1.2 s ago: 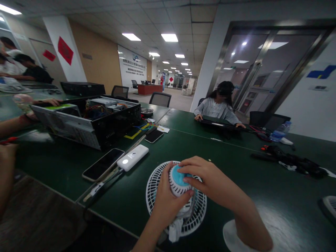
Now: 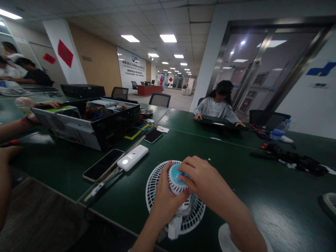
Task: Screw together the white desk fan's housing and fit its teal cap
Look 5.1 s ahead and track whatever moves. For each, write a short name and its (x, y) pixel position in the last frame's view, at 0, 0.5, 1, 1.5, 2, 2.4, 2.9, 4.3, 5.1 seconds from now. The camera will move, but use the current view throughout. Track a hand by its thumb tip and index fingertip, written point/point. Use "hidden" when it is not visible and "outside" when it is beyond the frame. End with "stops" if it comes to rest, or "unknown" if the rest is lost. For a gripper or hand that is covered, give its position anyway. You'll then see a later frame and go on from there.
right hand: (181, 177)/(178, 174) (179, 170)/(177, 169) (178, 166)/(175, 167) (186, 176)/(172, 170) (179, 176)/(179, 173) (178, 168)/(175, 168) (184, 174)/(176, 170) (185, 174)/(174, 168) (176, 166)/(176, 167)

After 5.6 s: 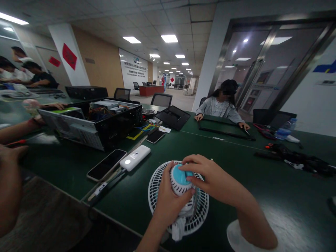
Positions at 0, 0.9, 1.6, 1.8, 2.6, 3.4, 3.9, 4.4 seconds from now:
right hand: (189, 175)/(177, 170) (183, 166)/(181, 166) (183, 176)/(180, 174) (181, 173)/(182, 173) (188, 166)/(181, 161) (182, 177)/(181, 174) (182, 165)/(179, 164) (186, 177)/(178, 173)

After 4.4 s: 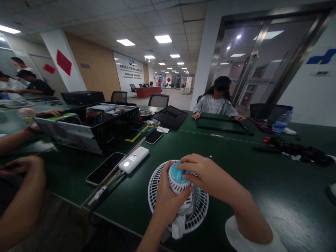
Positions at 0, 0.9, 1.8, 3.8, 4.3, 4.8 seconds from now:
white desk fan: (178, 197) (179, 197) (257, 211) (188, 197) stops
teal cap: (180, 173) (182, 170) (306, 227) (279, 206) stops
left hand: (187, 185)/(171, 162) (168, 180)/(159, 165) (247, 219)/(237, 201) (167, 186)/(163, 182) unknown
right hand: (183, 175)/(175, 172) (176, 165)/(183, 169) (307, 226)/(306, 232) (300, 198)/(301, 201) (315, 214)/(305, 216) (235, 186)/(236, 183)

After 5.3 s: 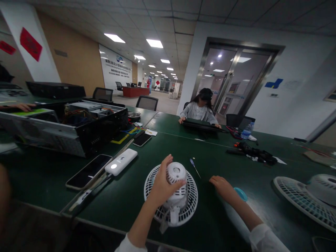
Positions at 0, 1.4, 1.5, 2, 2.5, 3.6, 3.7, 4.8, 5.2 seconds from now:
small purple-handled screwdriver: (194, 167) (194, 167) (194, 167) (194, 167) (192, 161) (182, 156) (182, 156) (184, 163) (184, 165)
left hand: (183, 180)/(171, 156) (183, 185)/(176, 164) (182, 185)/(176, 164) (183, 185)/(175, 165) stops
right hand: (212, 185)/(208, 184) (179, 181)/(178, 184) (180, 180)/(178, 183) (190, 172)/(185, 172) (189, 162)/(191, 159) (182, 156)/(179, 142) (181, 156)/(178, 142) (182, 157)/(179, 156) (183, 155)/(179, 154)

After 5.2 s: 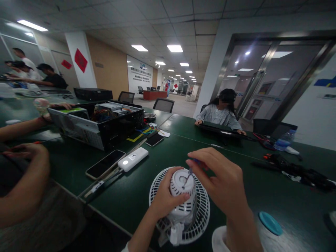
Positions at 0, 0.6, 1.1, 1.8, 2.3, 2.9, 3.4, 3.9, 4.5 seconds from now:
right hand: (191, 160)/(187, 158) (187, 156)/(184, 151) (186, 154)/(182, 146) (189, 155)/(185, 147) (192, 158)/(186, 143) (188, 160)/(184, 154) (188, 159)/(186, 152) (189, 160)/(185, 150) (194, 164)/(183, 152)

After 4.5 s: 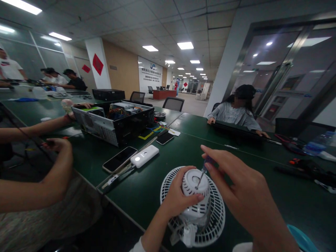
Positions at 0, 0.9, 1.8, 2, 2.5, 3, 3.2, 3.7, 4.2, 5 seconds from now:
small purple-handled screwdriver: (204, 170) (204, 171) (205, 168) (205, 169) (205, 172) (205, 170) (206, 172) (206, 171) (210, 173) (209, 170)
right hand: (211, 164)/(199, 151) (208, 162)/(201, 155) (211, 159)/(208, 135) (208, 157)/(211, 129) (207, 160)/(203, 150) (208, 160)/(202, 149) (210, 162)/(203, 153) (207, 160)/(203, 152) (212, 159)/(209, 158) (217, 160)/(208, 145)

